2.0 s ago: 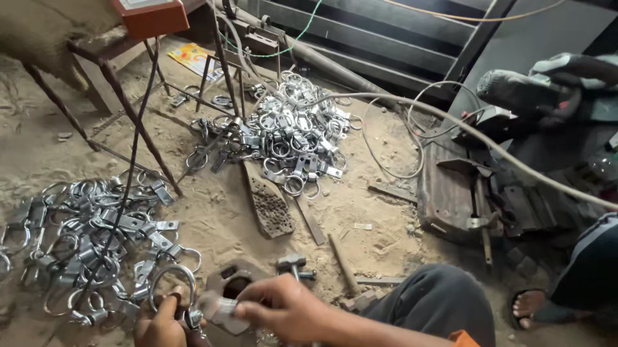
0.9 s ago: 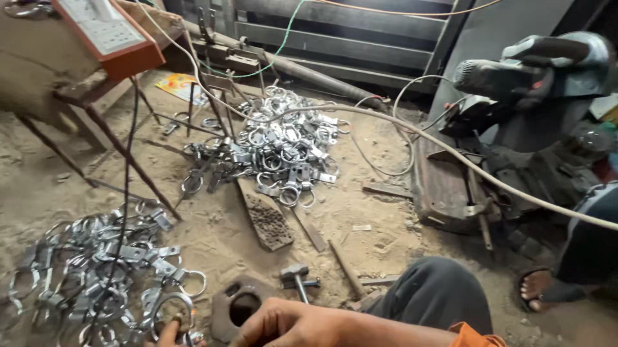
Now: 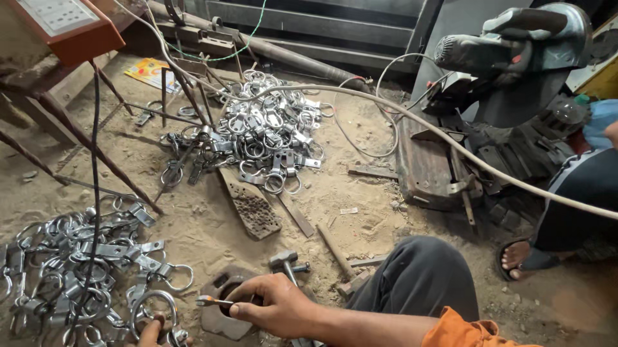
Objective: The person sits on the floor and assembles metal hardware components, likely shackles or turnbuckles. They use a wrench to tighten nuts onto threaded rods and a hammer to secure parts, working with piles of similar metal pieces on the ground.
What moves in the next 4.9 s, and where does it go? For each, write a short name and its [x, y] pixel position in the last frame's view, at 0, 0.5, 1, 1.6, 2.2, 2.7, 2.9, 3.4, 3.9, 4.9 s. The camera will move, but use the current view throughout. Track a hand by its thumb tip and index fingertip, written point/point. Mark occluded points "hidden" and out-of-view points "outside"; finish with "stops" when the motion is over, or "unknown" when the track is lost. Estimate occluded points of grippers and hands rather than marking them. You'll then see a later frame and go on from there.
chrome ring shackle with bolted bracket: [161, 322] [188, 316] [201, 314] [212, 310] [223, 308] [224, 308] [225, 308] [230, 308] [234, 307] [291, 295]
steel open-ended wrench: [222, 303] [258, 290] [287, 254] [300, 256] [309, 255] [310, 255] [311, 255] [313, 256] [314, 261] [326, 295]
left hand: [155, 299]/[149, 295] [181, 297]/[173, 293] [193, 296]/[184, 292] [205, 295]/[195, 291] [215, 295]/[205, 291] [218, 295]/[208, 291] [219, 295]/[209, 291] [226, 297]/[216, 293] [243, 297]/[235, 290] [274, 289]/[269, 283]
right hand: [235, 311]/[230, 303] [271, 298]/[264, 289] [292, 262]/[287, 258] [308, 263]/[301, 258] [317, 262]/[310, 258] [319, 263]/[311, 259] [320, 263]/[311, 259] [320, 264]/[313, 260] [322, 267]/[315, 264] [323, 325]/[322, 305]

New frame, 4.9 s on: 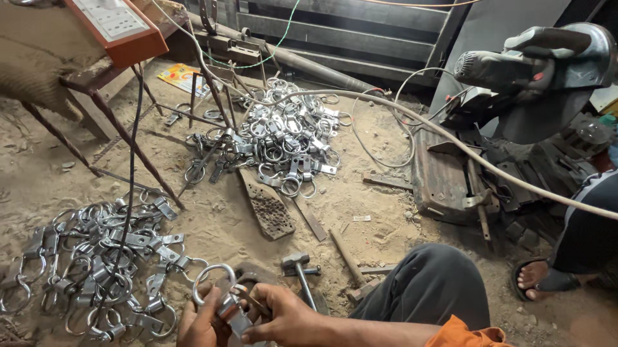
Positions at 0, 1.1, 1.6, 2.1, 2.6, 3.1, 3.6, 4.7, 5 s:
chrome ring shackle with bolted bracket: [225, 301] [236, 286] [235, 285] [224, 283] [224, 279] [225, 278] [224, 279] [219, 271] [219, 275]
steel open-ended wrench: [256, 304] [271, 270] [266, 273] [249, 266] [244, 273] [248, 259] [236, 258] [250, 233] [252, 230]
left hand: [213, 292]/[212, 285] [234, 292]/[231, 281] [232, 288]/[232, 280] [220, 284]/[220, 278] [224, 283]/[221, 277] [218, 278]/[223, 271] [208, 274]/[223, 270] [196, 258]/[217, 253] [206, 263]/[227, 259]
right hand: [244, 337]/[251, 314] [253, 304]/[261, 287] [247, 302]/[258, 285] [233, 298]/[232, 262] [230, 299]/[230, 284] [233, 276]/[236, 277] [229, 271]/[227, 277] [233, 262]/[221, 257] [232, 260]/[224, 260]

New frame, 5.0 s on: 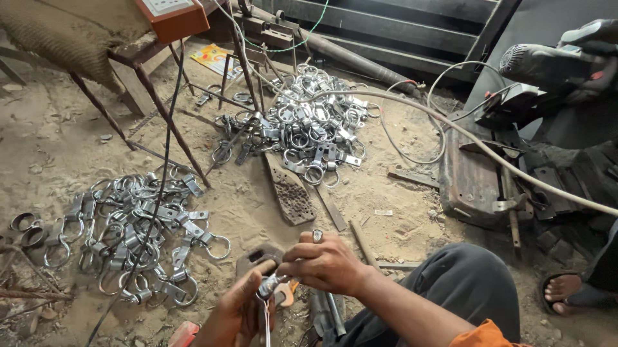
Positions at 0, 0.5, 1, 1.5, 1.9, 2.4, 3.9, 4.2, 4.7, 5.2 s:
chrome ring shackle with bolted bracket: [270, 291] [284, 282] [279, 272] [244, 266] [241, 267] [244, 268] [246, 267] [248, 268] [251, 262] [244, 259]
steel open-ended wrench: [317, 239] [325, 227] [315, 228] [306, 228] [297, 220] [292, 240] [295, 260] [289, 267] [295, 262] [328, 231]
left hand: [255, 272]/[278, 268] [276, 284]/[292, 289] [270, 270]/[276, 284] [240, 259]/[247, 269] [238, 259]/[246, 269] [238, 260]/[242, 259] [245, 255]/[253, 262] [243, 252]/[251, 262] [247, 253]/[256, 267] [240, 243]/[250, 253]
right hand: [290, 276]/[281, 275] [297, 282]/[284, 257] [288, 268]/[281, 250] [294, 230]/[293, 220] [299, 234]/[295, 231] [295, 250]/[290, 248] [299, 273]/[306, 269] [294, 279]/[301, 271] [300, 273]/[306, 267] [329, 233]/[333, 232]

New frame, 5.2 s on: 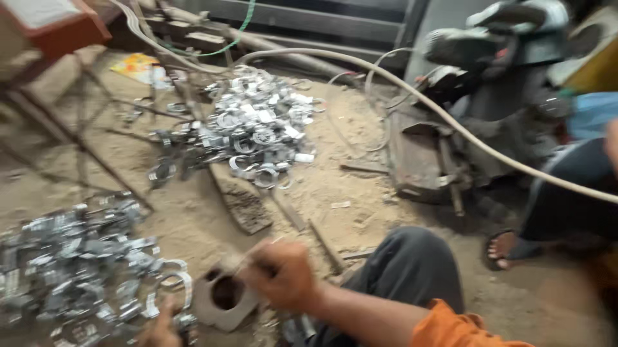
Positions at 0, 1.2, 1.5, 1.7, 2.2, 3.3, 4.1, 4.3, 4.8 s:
chrome ring shackle with bolted bracket: [176, 304] [182, 290] [184, 286] [182, 284] [187, 282] [186, 281] [185, 273] [186, 271] [186, 267]
steel open-ended wrench: [247, 266] [288, 194] [287, 190] [285, 190] [249, 280] [268, 302] [222, 247] stops
left hand: [168, 287]/[184, 295] [175, 277]/[189, 288] [177, 276]/[190, 290] [175, 272]/[188, 286] [177, 273]/[191, 283] [175, 272]/[187, 283] [179, 248]/[190, 263] stops
right hand: [249, 268]/[254, 265] [280, 199]/[281, 207] [281, 197]/[281, 205] [278, 196]/[279, 205] [248, 277]/[252, 272] [255, 291]/[252, 291] [231, 257]/[232, 255] stops

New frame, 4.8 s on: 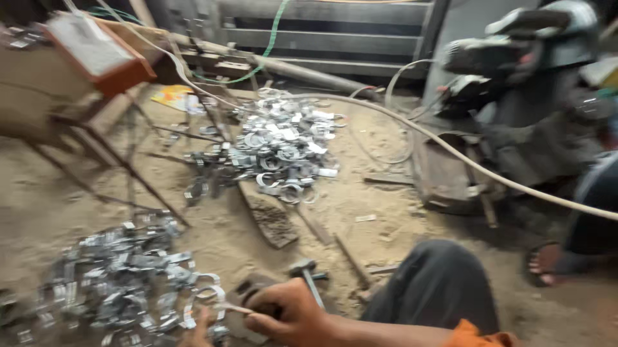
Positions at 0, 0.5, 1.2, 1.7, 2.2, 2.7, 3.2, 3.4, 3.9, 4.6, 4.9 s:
chrome ring shackle with bolted bracket: [210, 313] [209, 312] [212, 306] [214, 302] [218, 292] [181, 313] [153, 330] [142, 338] [95, 345] [93, 342] [89, 338]
steel open-ended wrench: [241, 309] [241, 314] [241, 320] [241, 315] [249, 288] [218, 331] outside [195, 340] [241, 258] [208, 292] [198, 295]
left hand: [199, 295]/[213, 304] [206, 286]/[218, 296] [208, 282]/[221, 291] [210, 280]/[224, 287] [204, 293]/[219, 295] [159, 314]/[183, 318] [130, 331]/[156, 335] [114, 336]/[143, 340] [63, 339]/[92, 346] [69, 331]/[91, 341] [62, 330]/[84, 334]
right hand: [248, 321]/[250, 316] [271, 327]/[278, 326] [254, 324]/[254, 315] [252, 321]/[253, 311] [255, 295]/[256, 296] [223, 337]/[224, 340] outside outside/[203, 340] [240, 255]/[226, 256] [212, 292]/[209, 281] [199, 293]/[193, 282]

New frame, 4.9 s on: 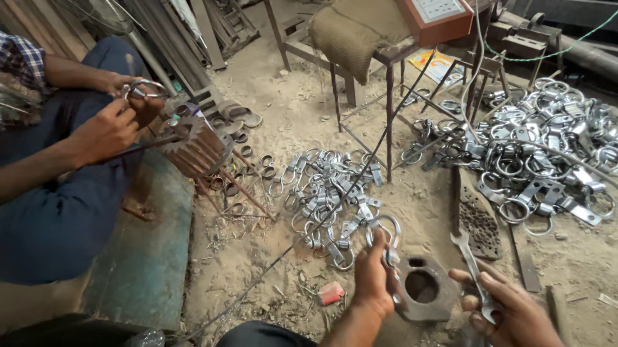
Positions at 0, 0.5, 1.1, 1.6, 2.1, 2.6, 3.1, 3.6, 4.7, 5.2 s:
chrome ring shackle with bolted bracket: [387, 245] [362, 249] [371, 250] [371, 251] [358, 250] [362, 252] [353, 255] [328, 239] [345, 242] [382, 261]
steel open-ended wrench: [475, 276] [460, 281] [434, 272] [429, 273] [444, 263] [464, 259] [476, 266] [515, 259] [500, 259] [546, 263]
left hand: [374, 223]/[383, 238] [347, 225]/[355, 237] [365, 238]/[370, 249] [365, 237]/[369, 250] [350, 229]/[357, 236] [363, 236]/[366, 247] [352, 242]/[351, 241] [326, 214]/[338, 221] [346, 218]/[356, 235] [388, 241]/[397, 259]
right hand: [485, 276]/[469, 256] [483, 303]/[459, 293] [453, 287]/[440, 276] [447, 287]/[437, 279] [461, 282]/[449, 280] [465, 277]/[462, 268] [477, 273]/[475, 269] [511, 265]/[502, 261] [520, 266]/[503, 265] [559, 267]/[536, 257]

